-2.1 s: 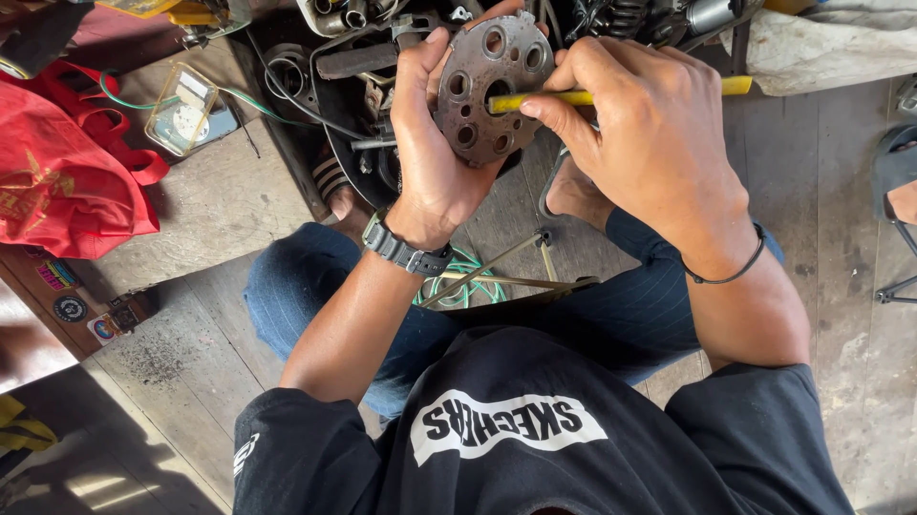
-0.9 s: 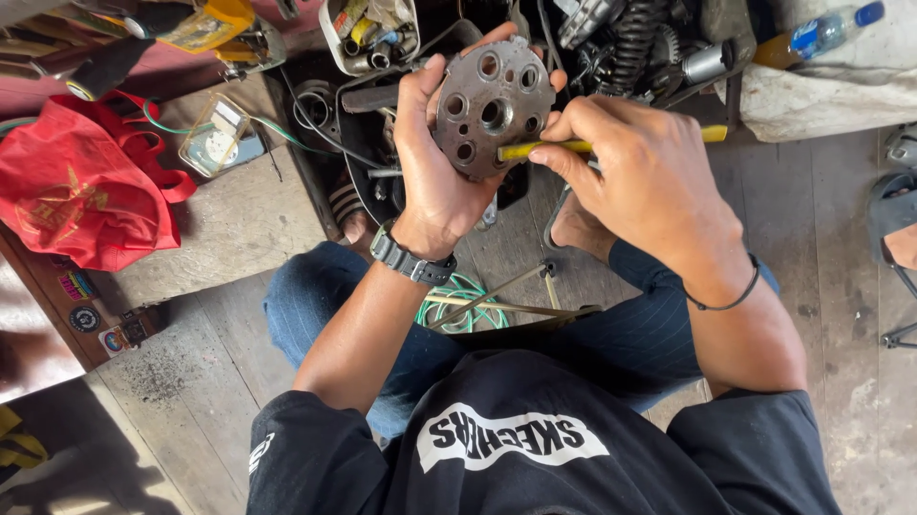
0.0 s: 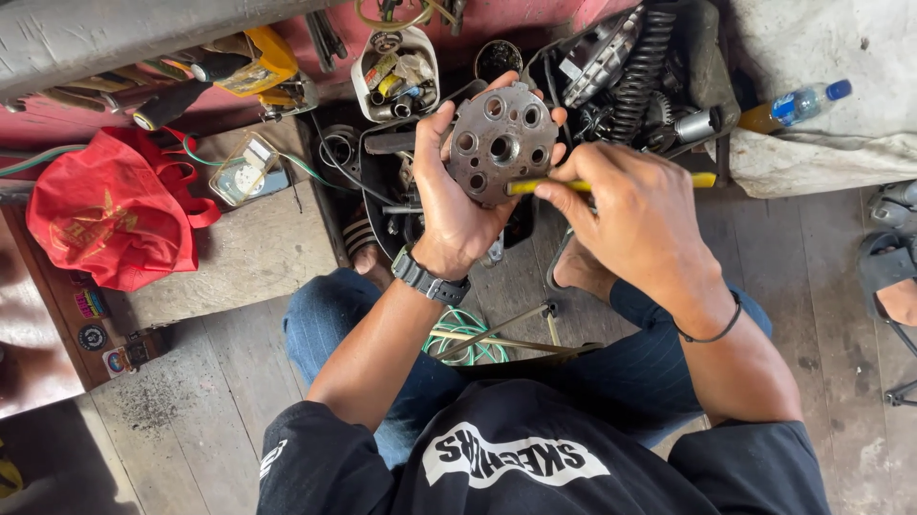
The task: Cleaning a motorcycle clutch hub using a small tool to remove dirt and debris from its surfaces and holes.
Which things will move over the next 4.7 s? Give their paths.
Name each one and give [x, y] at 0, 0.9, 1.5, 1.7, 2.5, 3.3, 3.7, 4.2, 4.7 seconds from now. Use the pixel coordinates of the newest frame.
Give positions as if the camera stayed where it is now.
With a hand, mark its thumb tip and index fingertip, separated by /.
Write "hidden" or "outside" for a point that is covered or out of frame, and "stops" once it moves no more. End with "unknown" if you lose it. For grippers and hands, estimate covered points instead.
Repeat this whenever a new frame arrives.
thin yellow scraping tool: [576, 186] [567, 198] [558, 194] [566, 186] [564, 190] [566, 192] [570, 180] [571, 178] [554, 196]
left hand: [449, 104]/[517, 77] [421, 102]/[495, 66] [422, 105]/[495, 69] [425, 106]/[498, 69] [423, 107]/[497, 69] [424, 106]/[495, 67] [424, 106]/[496, 70] [427, 106]/[500, 71] [432, 109]/[507, 75]
right hand: [539, 190]/[566, 186] [528, 196]/[558, 194] [524, 192]/[543, 185] [526, 189]/[545, 180] [524, 193]/[549, 189] [531, 187]/[552, 183] [531, 180]/[554, 177] [536, 175]/[559, 172] [521, 191]/[548, 189]

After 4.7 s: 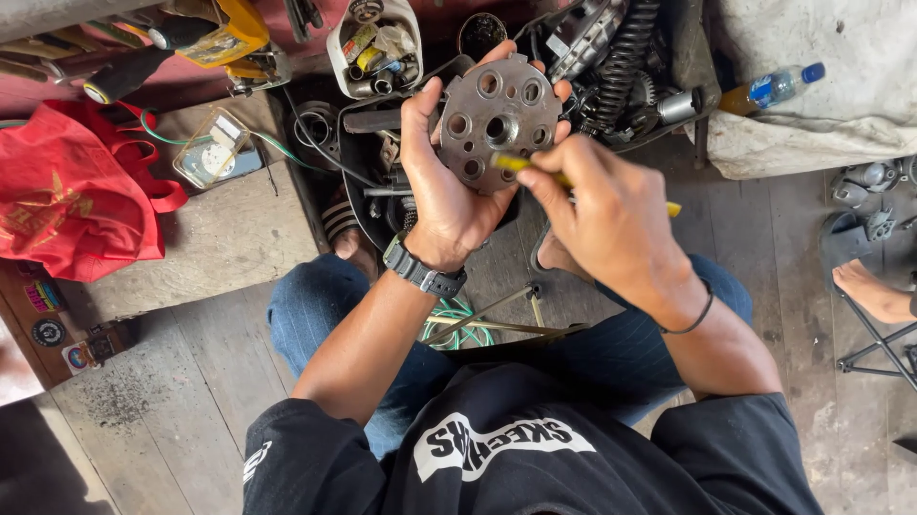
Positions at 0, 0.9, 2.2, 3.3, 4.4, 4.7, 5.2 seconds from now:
round metal clutch hub: [497, 123] [506, 126] [510, 131] stops
thin yellow scraping tool: [559, 176] [561, 172] [582, 146] [580, 149] [570, 159] stops
left hand: [432, 81]/[511, 45] [444, 83]/[522, 54] [454, 90]/[528, 60] stops
right hand: [524, 171]/[553, 168] [526, 166]/[554, 165] [547, 140]/[573, 142] [546, 142]/[571, 143] stops

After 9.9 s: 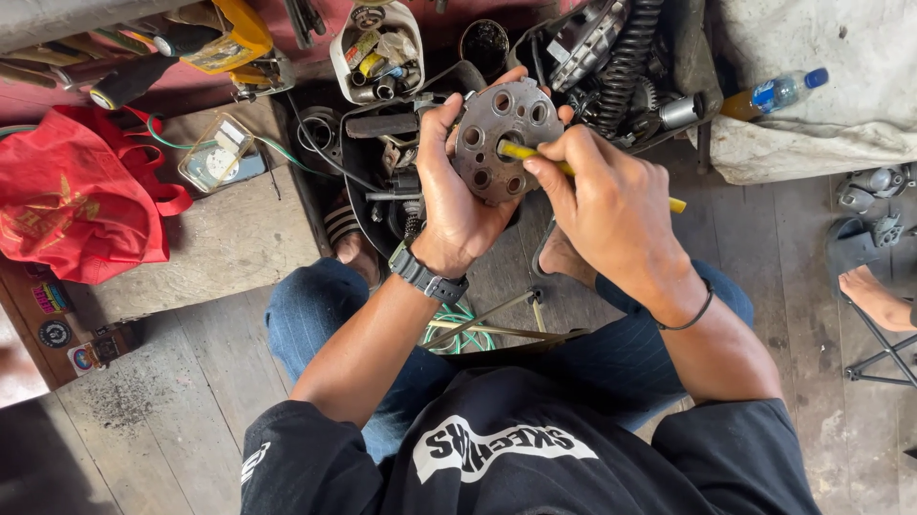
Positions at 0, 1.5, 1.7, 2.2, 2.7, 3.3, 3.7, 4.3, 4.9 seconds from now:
round metal clutch hub: [507, 142] [502, 137] [502, 138] [492, 132] [488, 133] [490, 127] stops
thin yellow scraping tool: [563, 166] [565, 169] [572, 166] [552, 183] [554, 183] [547, 185] [540, 188] [562, 172] [534, 192]
left hand: [456, 98]/[525, 74] [447, 96]/[518, 69] [444, 96]/[516, 67] [433, 89]/[506, 57] [424, 88]/[499, 52] stops
right hand: [535, 159]/[559, 158] [536, 161]/[559, 160] [539, 161]/[564, 161] [527, 177]/[551, 176] [525, 178]/[550, 175] [517, 186]/[544, 182] [512, 191]/[539, 188] [529, 172]/[556, 170] [510, 190]/[539, 190]

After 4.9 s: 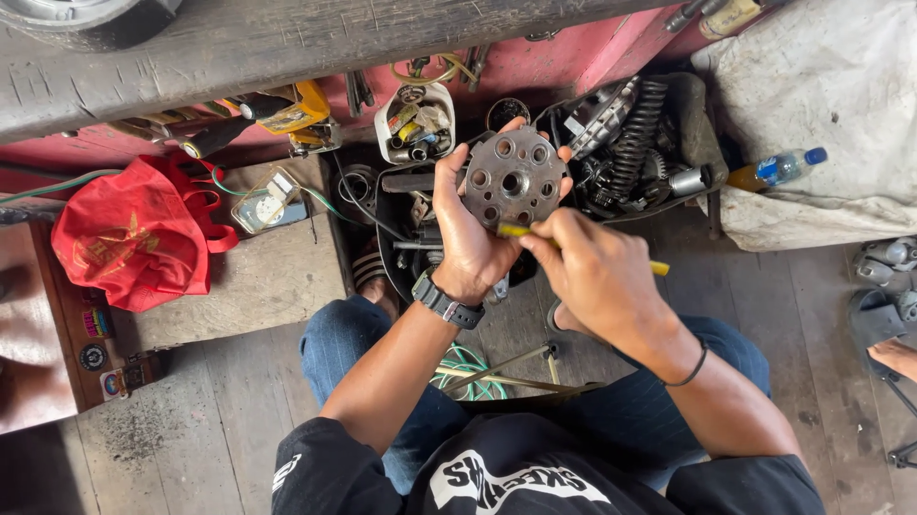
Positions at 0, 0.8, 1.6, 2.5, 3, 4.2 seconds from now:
thin yellow scraping tool: [550, 239] [556, 239] [556, 242] [571, 224] [568, 231] [572, 224]
right hand: [529, 236]/[555, 237] [532, 235]/[555, 234] [531, 236]/[554, 236] [538, 227]/[562, 226] [539, 228]/[561, 226] [544, 223]/[565, 221]

